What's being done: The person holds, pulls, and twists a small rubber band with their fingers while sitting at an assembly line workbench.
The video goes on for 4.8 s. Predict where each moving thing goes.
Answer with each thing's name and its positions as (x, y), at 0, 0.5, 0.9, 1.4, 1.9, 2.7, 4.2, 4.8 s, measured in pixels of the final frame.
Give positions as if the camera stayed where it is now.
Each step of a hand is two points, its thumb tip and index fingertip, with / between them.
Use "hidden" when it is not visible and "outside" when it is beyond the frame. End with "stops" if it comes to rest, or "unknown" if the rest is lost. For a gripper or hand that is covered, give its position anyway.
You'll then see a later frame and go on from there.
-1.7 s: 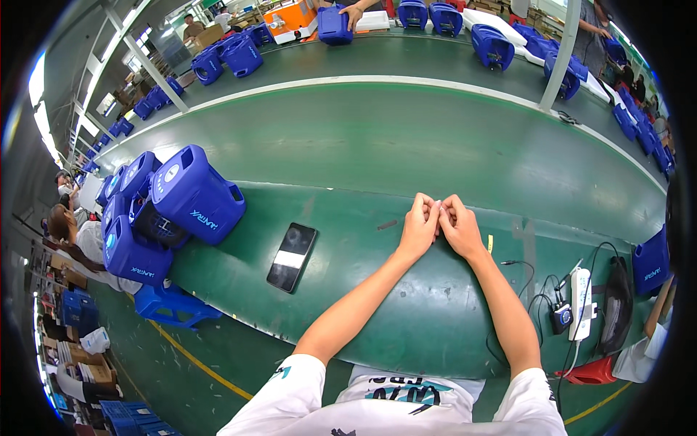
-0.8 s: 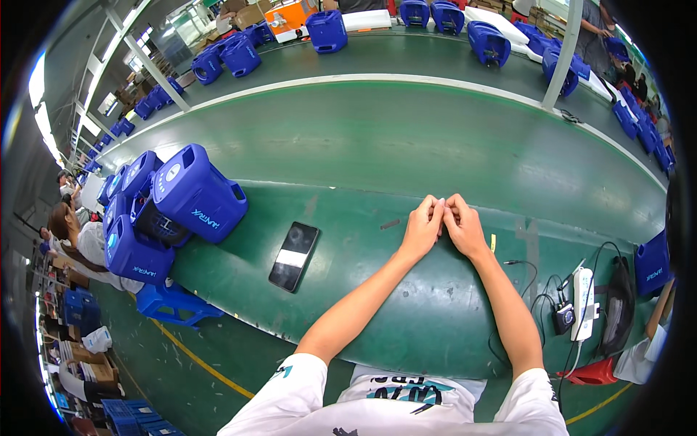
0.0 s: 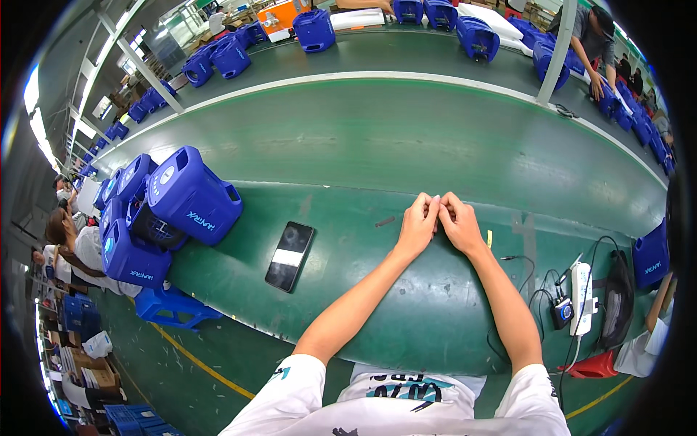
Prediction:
left hand: (438, 197)/(437, 211) (437, 199)/(433, 205) (437, 201)/(433, 203) (435, 201)/(434, 201) (435, 201)/(433, 200) (444, 199)/(441, 197) (438, 200)/(432, 207) (437, 199)/(429, 206)
right hand: (440, 205)/(443, 211) (439, 206)/(443, 211) (440, 206)/(444, 211) (439, 205)/(443, 209) (438, 206)/(441, 208) (452, 202)/(454, 201) (438, 207)/(442, 208) (437, 206)/(441, 208)

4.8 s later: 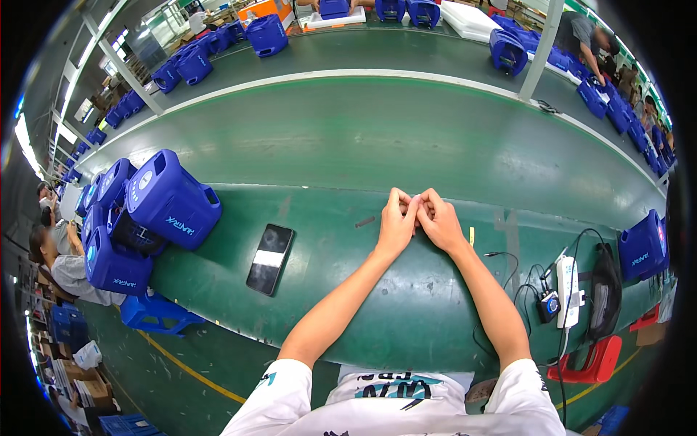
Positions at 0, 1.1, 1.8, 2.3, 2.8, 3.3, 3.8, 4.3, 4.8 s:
small pale rubber band: hidden hidden hidden hidden (435, 194) (440, 196) (453, 195) (438, 192) (443, 191)
left hand: (418, 198)/(410, 205) (418, 196)/(415, 207) (421, 195)/(423, 205) (424, 194)/(422, 208) (428, 194)/(422, 202) (436, 203)/(429, 207) (439, 208)/(433, 209) (434, 200)/(428, 200) (434, 200)/(428, 204)
right hand: (419, 205)/(422, 207) (421, 208)/(425, 209) (429, 197)/(430, 203) (434, 194)/(436, 204) (439, 192)/(440, 201) (450, 183)/(446, 189) (471, 179)/(464, 185) (455, 181)/(450, 187) (456, 179)/(451, 185)

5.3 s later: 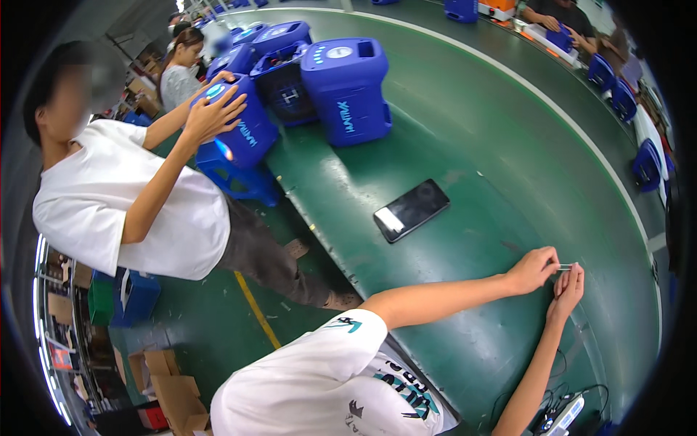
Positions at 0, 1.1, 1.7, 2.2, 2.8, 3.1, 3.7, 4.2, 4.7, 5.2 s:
small pale rubber band: (565, 267) (555, 255) (555, 254) (553, 254) (564, 266) (563, 263) (566, 264) (566, 264) (567, 268) hidden
right hand: (577, 267)/(570, 268) (563, 261)/(559, 260) (561, 261)/(558, 260) (559, 262)/(555, 261) (566, 271)/(564, 270) (569, 270)/(566, 269) (570, 270)/(566, 265) (567, 270)/(563, 264) (570, 268)/(572, 257) (567, 265)/(563, 256)

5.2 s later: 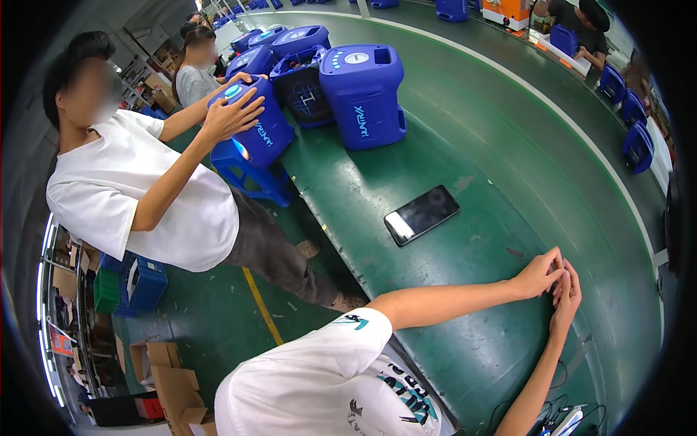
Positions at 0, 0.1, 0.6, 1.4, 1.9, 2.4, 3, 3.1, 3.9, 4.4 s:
left hand: (564, 270)/(557, 269) (565, 270)/(558, 269) (564, 272)/(558, 271) (557, 273)/(550, 270) (555, 266)/(548, 264) stops

